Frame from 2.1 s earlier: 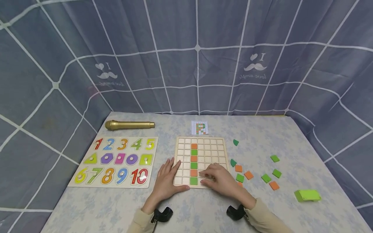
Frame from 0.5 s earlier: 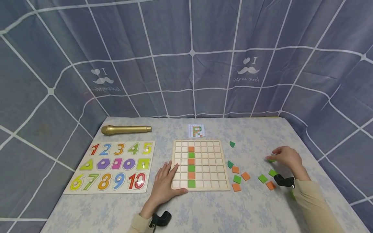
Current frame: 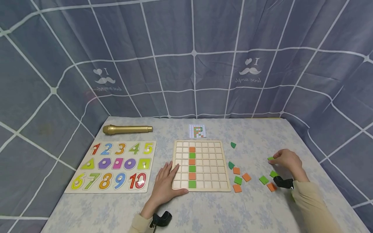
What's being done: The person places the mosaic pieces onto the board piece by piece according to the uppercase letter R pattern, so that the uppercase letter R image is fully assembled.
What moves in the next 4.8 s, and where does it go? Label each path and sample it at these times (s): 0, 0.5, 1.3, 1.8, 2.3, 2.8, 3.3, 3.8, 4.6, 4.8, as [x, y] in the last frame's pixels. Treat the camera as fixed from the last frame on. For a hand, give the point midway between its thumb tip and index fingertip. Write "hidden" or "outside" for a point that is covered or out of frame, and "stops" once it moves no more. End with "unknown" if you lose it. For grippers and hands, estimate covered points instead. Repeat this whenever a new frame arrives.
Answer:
light green square tile: [271, 159] [269, 158] [225, 144] [202, 146] [198, 148] stops
right hand: [272, 162] [269, 160] [223, 146] [200, 148] [196, 149] [196, 150] [198, 149] [223, 152] [234, 167] [234, 169]

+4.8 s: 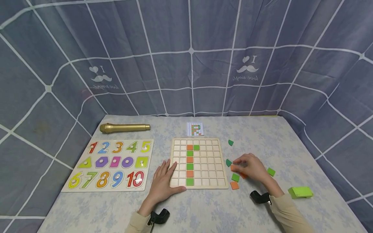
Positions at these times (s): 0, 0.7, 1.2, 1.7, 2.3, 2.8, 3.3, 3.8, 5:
orange square tile: [234, 168] [234, 168] [229, 159] [209, 148] [204, 147] stops
right hand: [231, 167] [232, 170] [226, 161] [206, 149] [200, 147] [201, 148] [205, 146] [219, 147] [224, 165]

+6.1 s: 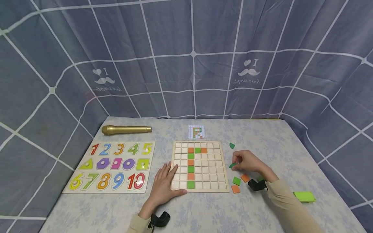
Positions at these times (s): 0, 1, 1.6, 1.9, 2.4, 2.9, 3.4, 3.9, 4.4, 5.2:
dark green quarter-circle tile: [233, 165] [212, 150] stops
right hand: [232, 167] [210, 151] [207, 150] [207, 150] [208, 151] [209, 151] [210, 153] [223, 157] [233, 166] [234, 179]

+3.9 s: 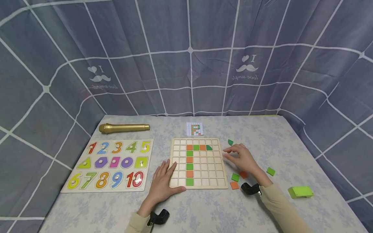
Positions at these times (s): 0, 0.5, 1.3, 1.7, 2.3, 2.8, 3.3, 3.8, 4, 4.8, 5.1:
light green square tile: [235, 177] [235, 177] [235, 177] [235, 177] [235, 177] [235, 177] [225, 164] [212, 154] [210, 153] stops
right hand: [222, 154] [231, 163] [233, 175] [233, 177] [234, 179] [233, 179] [224, 165] [211, 154] stops

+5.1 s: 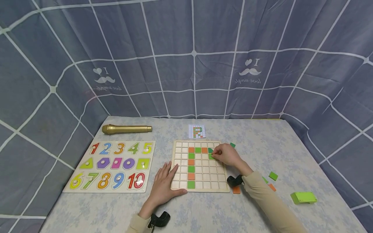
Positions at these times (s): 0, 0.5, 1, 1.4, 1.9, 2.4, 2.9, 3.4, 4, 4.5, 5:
dark green quarter-circle tile: [233, 145] [233, 145] [233, 144] [232, 145] [233, 146] [226, 148] [213, 161] [211, 162] stops
right hand: [210, 157] [218, 148] [230, 144] [231, 146] [231, 146] [226, 150] [212, 160] [210, 162] stops

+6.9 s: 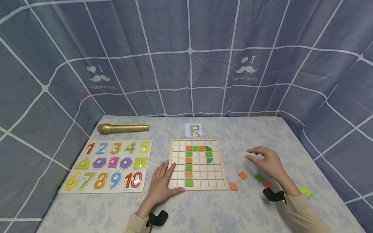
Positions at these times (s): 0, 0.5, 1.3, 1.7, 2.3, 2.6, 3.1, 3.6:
light green square tile: [270, 173] [270, 173] [270, 172] [269, 172] [270, 172] [267, 171] [240, 157] [211, 156]
right hand: [245, 155] [261, 158] [267, 171] [268, 173] [269, 174] [266, 172] [239, 158] [209, 157]

